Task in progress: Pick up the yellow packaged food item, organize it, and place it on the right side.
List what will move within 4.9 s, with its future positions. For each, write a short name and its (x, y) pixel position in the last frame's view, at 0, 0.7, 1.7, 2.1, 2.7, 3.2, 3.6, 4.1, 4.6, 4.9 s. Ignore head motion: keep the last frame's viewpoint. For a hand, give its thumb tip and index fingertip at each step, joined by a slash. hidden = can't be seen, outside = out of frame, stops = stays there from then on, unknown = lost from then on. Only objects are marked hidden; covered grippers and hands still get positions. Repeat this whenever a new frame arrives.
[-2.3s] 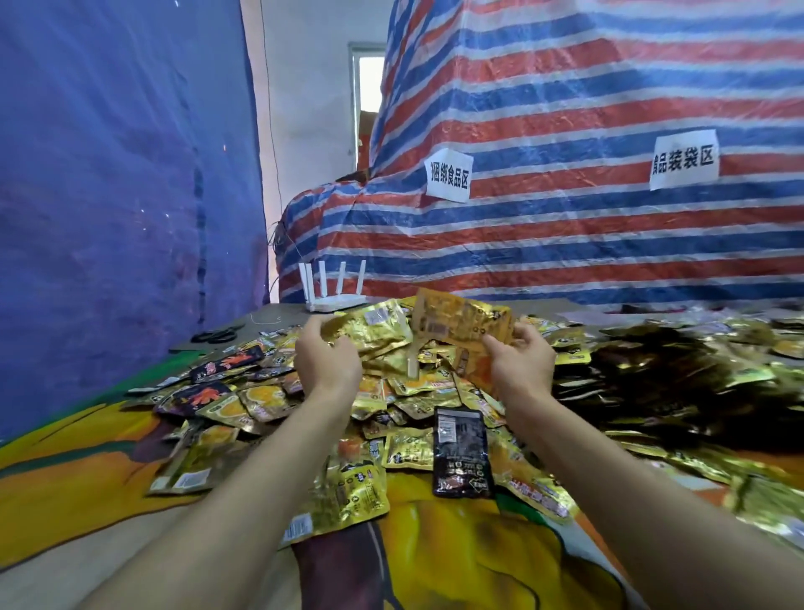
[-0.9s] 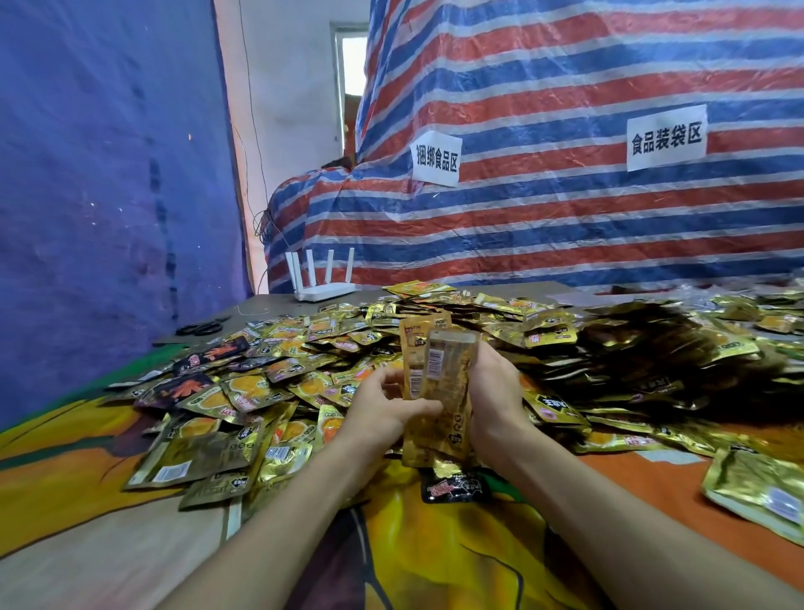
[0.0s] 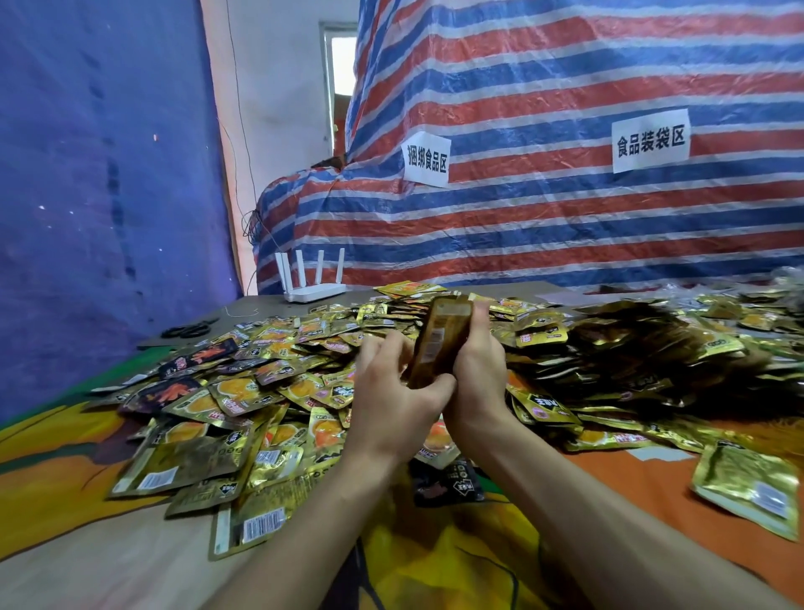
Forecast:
stack of gold-yellow snack packets: (438, 346) (400, 376) (414, 385) (363, 375) (367, 371) (357, 364) (369, 367) (412, 405) stops
left hand: (449, 380)/(430, 366) (439, 411)/(446, 383) (429, 413)/(438, 409) (380, 364)/(397, 359) (390, 358)/(406, 360) (364, 345)/(390, 336) (397, 374)/(344, 286) (433, 417)/(443, 355) (437, 423)/(446, 353) (439, 423)/(447, 356)
right hand: (471, 298)/(429, 324) (416, 321)/(380, 357) (429, 330)/(396, 355) (388, 362)/(362, 371) (398, 400)/(370, 379) (383, 356)/(361, 383) (388, 384)/(367, 405) (591, 403)/(582, 411) outside/(799, 427) outside

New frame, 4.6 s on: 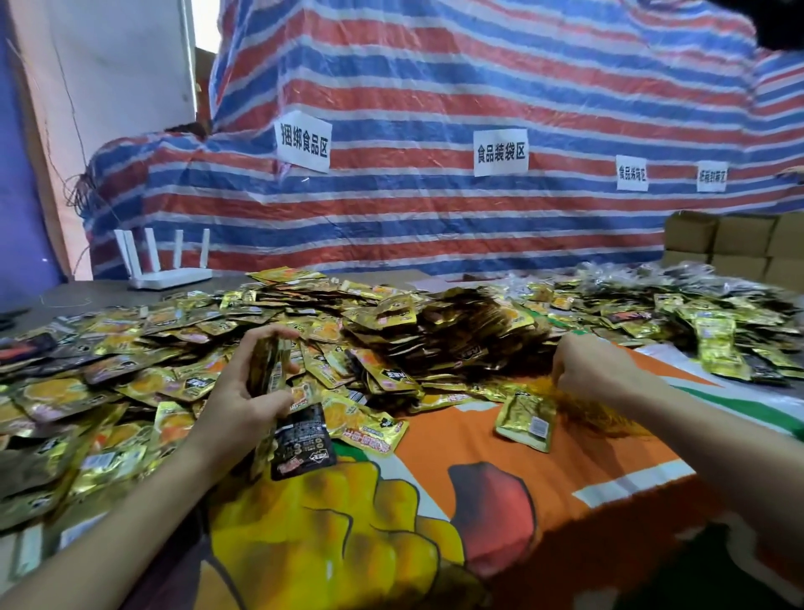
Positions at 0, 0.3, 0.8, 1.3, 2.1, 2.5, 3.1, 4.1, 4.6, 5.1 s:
stack of gold-yellow snack packets: (269, 390) (267, 390) (264, 385) (257, 389) (249, 402) (244, 405) (225, 400) (231, 372) (229, 369) (220, 377)
thin yellow rubber band: hidden hidden (530, 358) (329, 342) (292, 360) (291, 368) (310, 335) (233, 380) (259, 361) hidden
left hand: (291, 401)/(300, 336) (294, 401)/(301, 339) (289, 393)/(295, 334) (269, 390)/(292, 344) (263, 400)/(282, 342) (257, 399)/(287, 344) (242, 386)/(270, 352) (204, 315)/(214, 337) (173, 335)/(219, 345) (169, 352)/(236, 354)
right hand: (572, 374)/(561, 376) (577, 368)/(572, 370) (532, 345)/(536, 347) (322, 337)/(326, 341) (292, 353)/(291, 362) (293, 359)/(296, 358) (300, 342)/(284, 310) (211, 409)/(235, 355) (245, 379)/(269, 352) (227, 383)/(228, 375)

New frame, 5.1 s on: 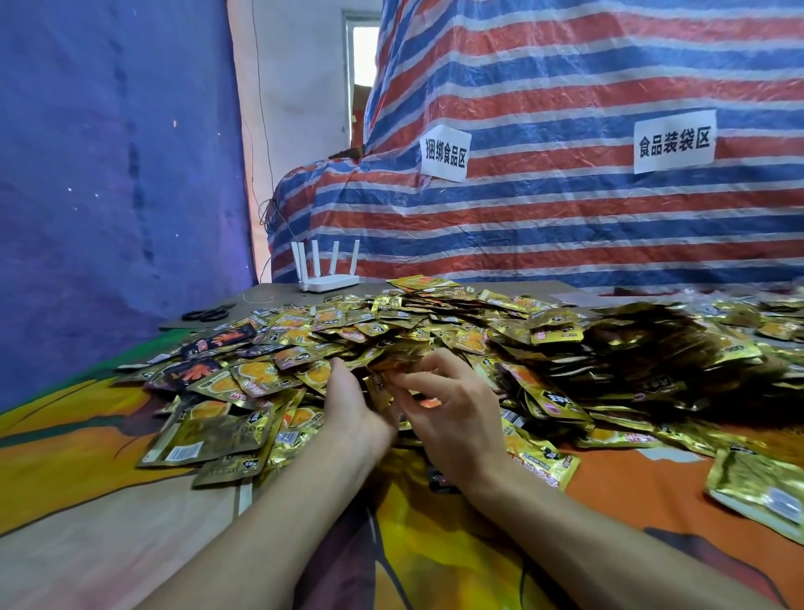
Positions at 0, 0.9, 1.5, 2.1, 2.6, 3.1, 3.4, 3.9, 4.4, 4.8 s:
stack of gold-yellow snack packets: (383, 377) (388, 373) (345, 374) (388, 368) (397, 392) (400, 417) (405, 423) (412, 414) (411, 427) (410, 425)
thin yellow rubber band: hidden hidden hidden (440, 368) (441, 370) (437, 382) (437, 388) (432, 380) (438, 382) (444, 383)
left hand: (342, 349)/(394, 357) (376, 371)/(396, 362) (334, 346)/(314, 347) (381, 325)/(370, 309) (398, 355)/(387, 333) (425, 391)/(422, 366) (430, 402)/(432, 374) (433, 380)/(423, 359) (426, 386)/(428, 366) (428, 390)/(436, 371)
right hand: (392, 385)/(393, 377) (417, 364)/(420, 362) (468, 359)/(452, 344) (443, 364)/(440, 363) (445, 371)/(436, 362) (440, 380)/(436, 365) (439, 388)/(437, 371) (437, 383)/(437, 377) (443, 387)/(441, 379) (447, 384)/(446, 373)

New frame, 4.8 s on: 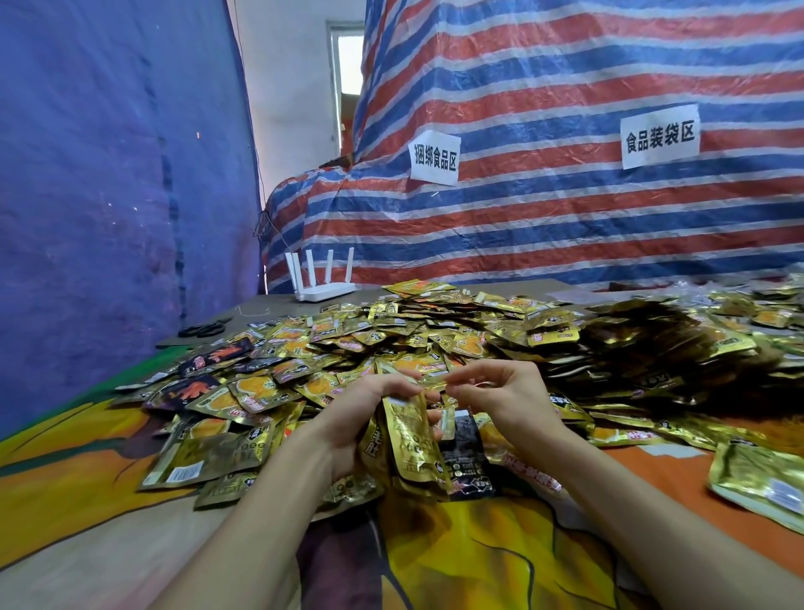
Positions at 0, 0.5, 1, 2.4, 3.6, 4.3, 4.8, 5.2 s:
stack of gold-yellow snack packets: (411, 434) (402, 437) (378, 388) (413, 397) (376, 390) (528, 304) (555, 318) (553, 324)
thin yellow rubber band: (443, 390) (479, 367) (408, 388) hidden hidden hidden hidden hidden
left hand: (427, 398)/(435, 378) (424, 389)/(444, 369) (356, 346)/(335, 341) (412, 374)/(406, 381) (366, 341)/(367, 345) (438, 368)/(435, 365) (439, 387)/(439, 390) (355, 373)/(361, 349)
right hand: (446, 391)/(445, 380) (489, 353)/(469, 339) (385, 421)/(397, 347) (396, 424)/(414, 357) (366, 442)/(384, 370) (527, 303)/(534, 277) (547, 314)/(574, 300) (413, 392)/(400, 352)

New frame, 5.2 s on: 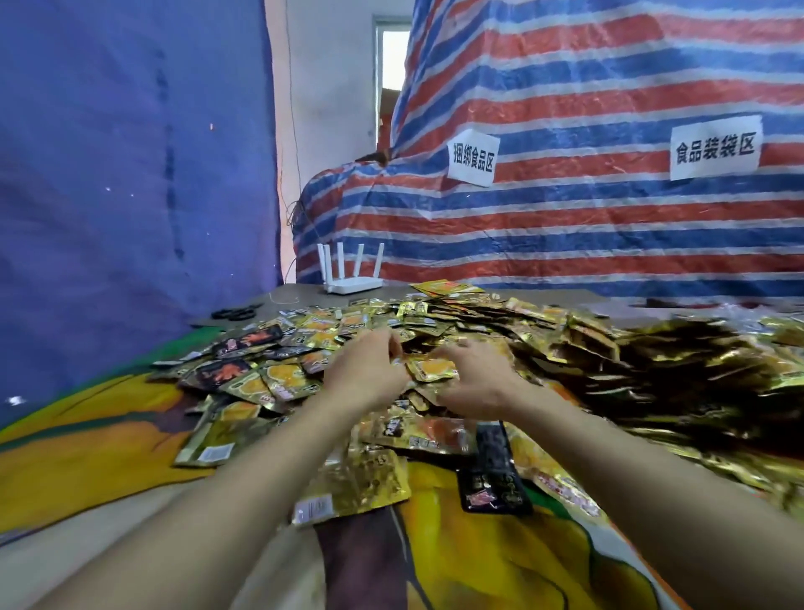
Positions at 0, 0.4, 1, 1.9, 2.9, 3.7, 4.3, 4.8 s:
stack of gold-yellow snack packets: hidden hidden (336, 334) (453, 350) (478, 377) (459, 391) (461, 392) (447, 392)
left hand: (385, 371)/(392, 347) (310, 380)/(320, 356) (338, 301)/(327, 307) (451, 342)/(433, 308) (484, 401)/(487, 298) (477, 408)/(492, 335) (475, 408)/(491, 340) (470, 400)/(478, 332)
right hand: (442, 395)/(430, 353) (425, 401)/(430, 384) (442, 359)/(439, 351) (490, 311)/(461, 320) (490, 323)/(457, 327) (569, 380)/(587, 410) outside outside

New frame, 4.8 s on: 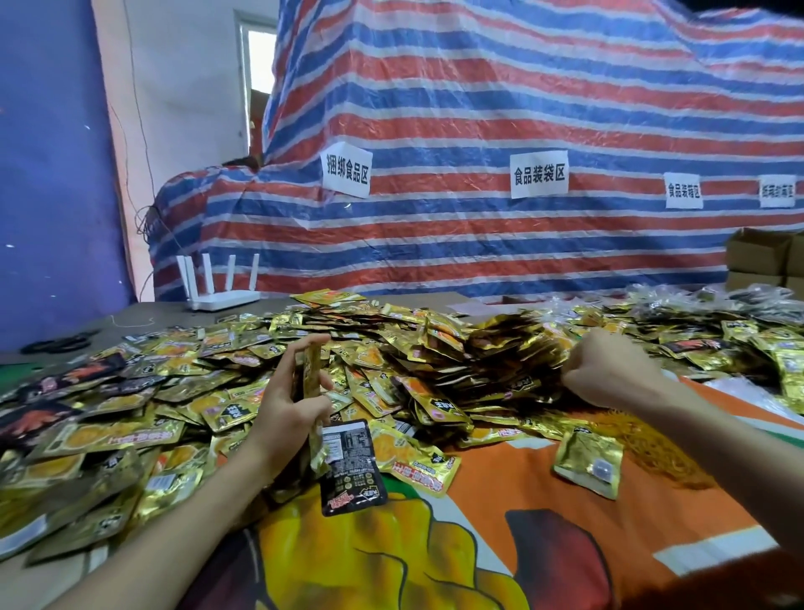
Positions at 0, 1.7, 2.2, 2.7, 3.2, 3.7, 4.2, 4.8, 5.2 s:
stack of gold-yellow snack packets: (308, 402) (283, 430) (269, 401) (267, 404) (283, 396) (281, 391) (355, 357) (440, 328) (441, 337)
thin yellow rubber band: (563, 384) (347, 366) (282, 405) (272, 395) (280, 397) hidden hidden hidden hidden
left hand: (331, 407)/(335, 341) (307, 413)/(325, 401) (249, 346)/(230, 360) (216, 337)/(235, 364) (257, 342)/(306, 357) (244, 347)/(276, 365) (310, 346)/(299, 340) (308, 365)/(315, 365) (258, 394)/(255, 363)
right hand: (584, 376)/(581, 384) (342, 363)/(331, 333) (271, 429)/(274, 382) (261, 430)/(267, 368) (275, 422)/(287, 375) (280, 389)/(302, 370) (337, 375)/(359, 345) (436, 323)/(460, 317) (319, 357)/(320, 329)

